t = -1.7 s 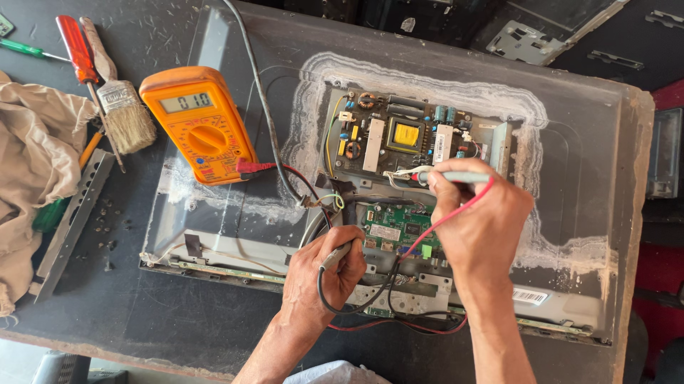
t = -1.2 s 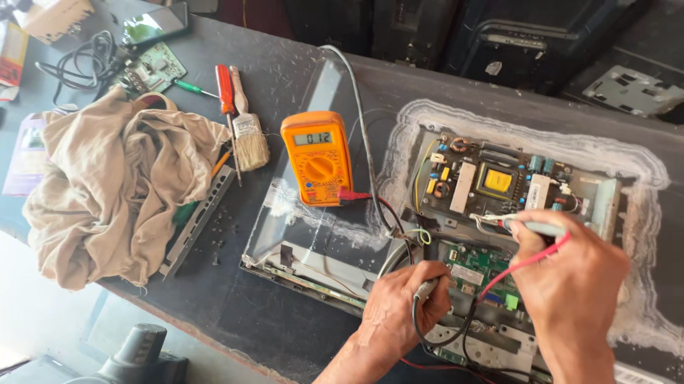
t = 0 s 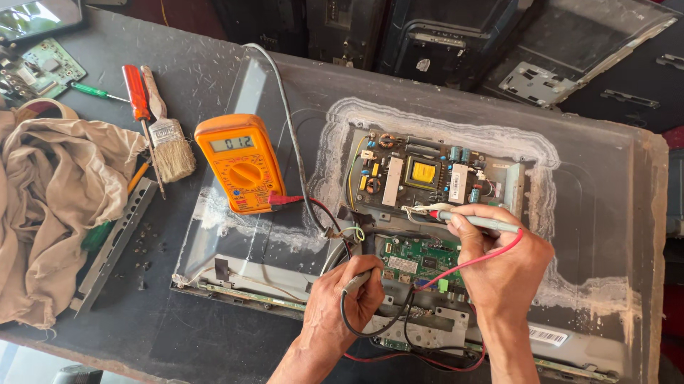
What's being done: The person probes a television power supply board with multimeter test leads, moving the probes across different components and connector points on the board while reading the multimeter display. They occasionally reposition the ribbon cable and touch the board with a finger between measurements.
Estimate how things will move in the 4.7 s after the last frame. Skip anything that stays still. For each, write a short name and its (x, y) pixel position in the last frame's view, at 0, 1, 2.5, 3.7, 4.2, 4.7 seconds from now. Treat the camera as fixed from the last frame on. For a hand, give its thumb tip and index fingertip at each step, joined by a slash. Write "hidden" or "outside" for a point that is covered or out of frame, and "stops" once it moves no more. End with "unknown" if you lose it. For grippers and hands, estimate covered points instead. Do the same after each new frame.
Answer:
grey multimeter probe with red tip and red lead: (474, 221) (473, 220) (471, 219) (454, 213) (445, 222) (446, 222)
right hand: (458, 216)/(462, 209) (453, 215)/(458, 207) (452, 215)/(455, 207) (442, 213)/(444, 205) (435, 219)/(440, 208) (435, 219)/(441, 207)

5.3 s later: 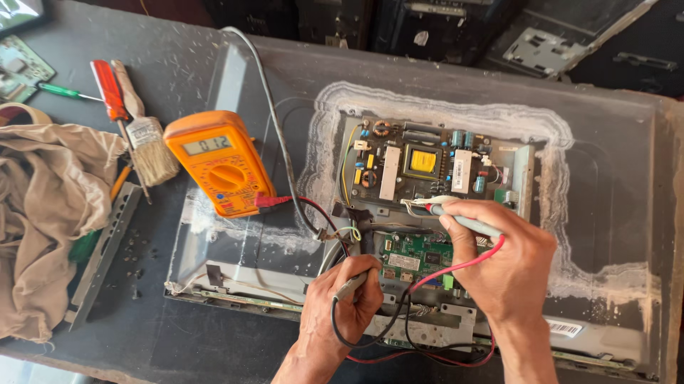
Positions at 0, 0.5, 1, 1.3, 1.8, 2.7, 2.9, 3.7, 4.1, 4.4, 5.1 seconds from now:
grey multimeter probe with red tip and red lead: (464, 221) (487, 235) (509, 280) (505, 286) (501, 275) (495, 254) (481, 265) (468, 269) (467, 275) stops
grey multimeter probe with black lead: (352, 285) (348, 295) (340, 305) (338, 306) (338, 307) (339, 304) stops
left hand: (378, 270)/(374, 263) (375, 278)/(372, 271) (370, 283)/(367, 277) stops
right hand: (446, 215)/(450, 206) (464, 221)/(474, 213) (493, 261)/(500, 257) (486, 266)/(498, 261) (483, 255)/(491, 253) (477, 241)/(490, 233) (464, 248)/(471, 244) (456, 253)/(460, 250) (453, 261)/(457, 255) stops

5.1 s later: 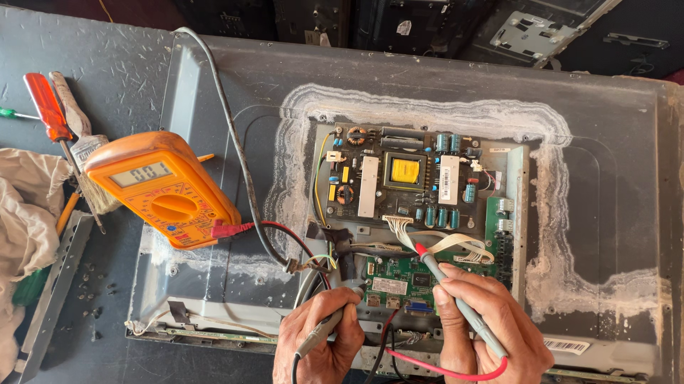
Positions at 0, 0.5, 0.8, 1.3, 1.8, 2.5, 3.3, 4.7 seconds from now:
grey multimeter probe with red tip and red lead: (456, 299) (490, 296) (539, 304) (531, 325) (529, 318) (538, 315) (530, 285) (527, 298)
grey multimeter probe with black lead: (323, 329) (323, 323) (320, 320) (322, 311) (323, 310) (323, 311) (346, 296) (337, 289)
left hand: (353, 302)/(352, 299) (352, 302)/(348, 294) (352, 300)/(350, 290) (355, 295)/(351, 284) (356, 295)/(352, 286) (356, 296)/(352, 285) (369, 288)/(360, 283) (361, 280)/(355, 276)
right hand: (443, 286)/(447, 280) (472, 279)/(477, 269) (523, 281)/(534, 280) (518, 304)/(532, 301) (514, 296)/(525, 295) (522, 294)/(535, 292) (510, 280)/(518, 272) (511, 280)/(521, 279)

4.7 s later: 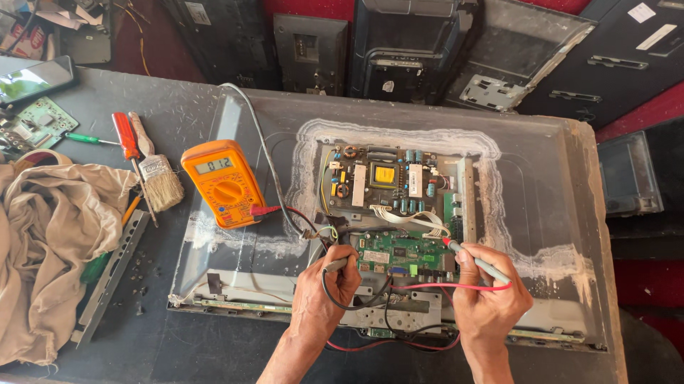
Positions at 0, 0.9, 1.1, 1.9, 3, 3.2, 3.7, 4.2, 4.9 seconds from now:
grey multimeter probe with red tip and red lead: (476, 261) (479, 266) (477, 263) (477, 254) (477, 258) (477, 272) (484, 277) (484, 264) (490, 268)
right hand: (464, 249)/(471, 248) (468, 256)/(474, 252) (466, 253)/(472, 249) (464, 247)/(471, 248) (464, 248)/(470, 245) (469, 262)/(474, 256) (471, 265)/(480, 262) (473, 253)/(480, 247) (480, 258)/(486, 254)

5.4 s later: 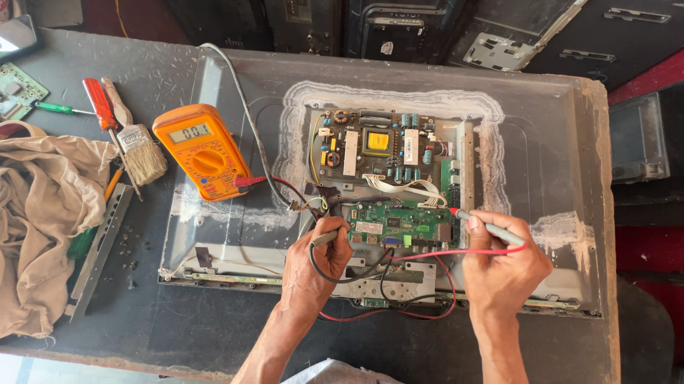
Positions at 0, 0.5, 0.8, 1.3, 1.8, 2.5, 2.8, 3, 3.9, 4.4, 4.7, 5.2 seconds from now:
grey multimeter probe with red tip and red lead: (487, 227) (485, 203) (486, 205) (489, 222) (489, 227) (487, 225) (487, 224) (485, 216) (486, 222) (487, 227) (482, 226) (484, 209)
right hand: (475, 214)/(481, 213) (467, 200)/(476, 200) (472, 200)/(476, 202) (479, 214)/(482, 211) (477, 216)/(484, 215) (475, 216)/(482, 214) (475, 213)/(481, 210) (475, 210)/(477, 207) (475, 216)/(480, 211) (475, 218)/(480, 214) (472, 217)/(476, 213) (468, 206)/(474, 201)

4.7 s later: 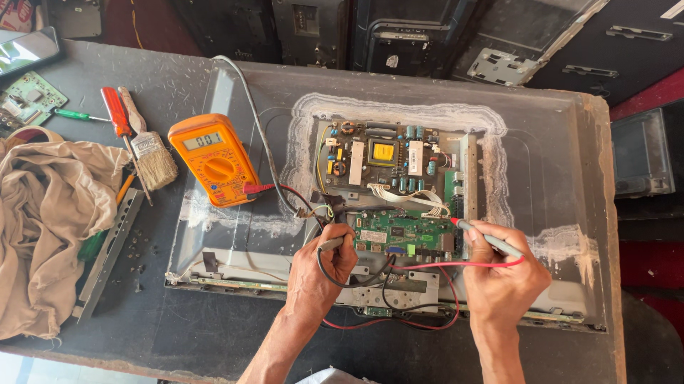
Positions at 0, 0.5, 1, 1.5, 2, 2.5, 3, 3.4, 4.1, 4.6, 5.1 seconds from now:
grey multimeter probe with red tip and red lead: (485, 237) (487, 220) (493, 236) (487, 236) (483, 223) (483, 213) (482, 215) (481, 218) (474, 229) (500, 258) (488, 251)
grey multimeter probe with black lead: (332, 243) (340, 241) (334, 242) (334, 243) (336, 243) (343, 239) (331, 226) (337, 231) (337, 226) (337, 226) (326, 226)
left hand: (353, 239)/(347, 233) (357, 238)/(350, 233) (353, 238)/(348, 232) (353, 238)/(348, 231) (354, 241)/(350, 232) (359, 237)/(352, 232) (352, 227)/(346, 224) (355, 227)/(348, 223) (355, 227)/(348, 226) (354, 227)/(348, 224) (347, 226)/(341, 224)
right hand: (475, 227)/(479, 224) (472, 217)/(477, 212) (481, 227)/(487, 223) (476, 226)/(482, 223) (472, 222)/(479, 216) (472, 215)/(474, 207) (470, 209)/(475, 211) (468, 213)/(474, 213) (466, 229)/(466, 221) (487, 248)/(491, 247) (478, 243)/(486, 237)

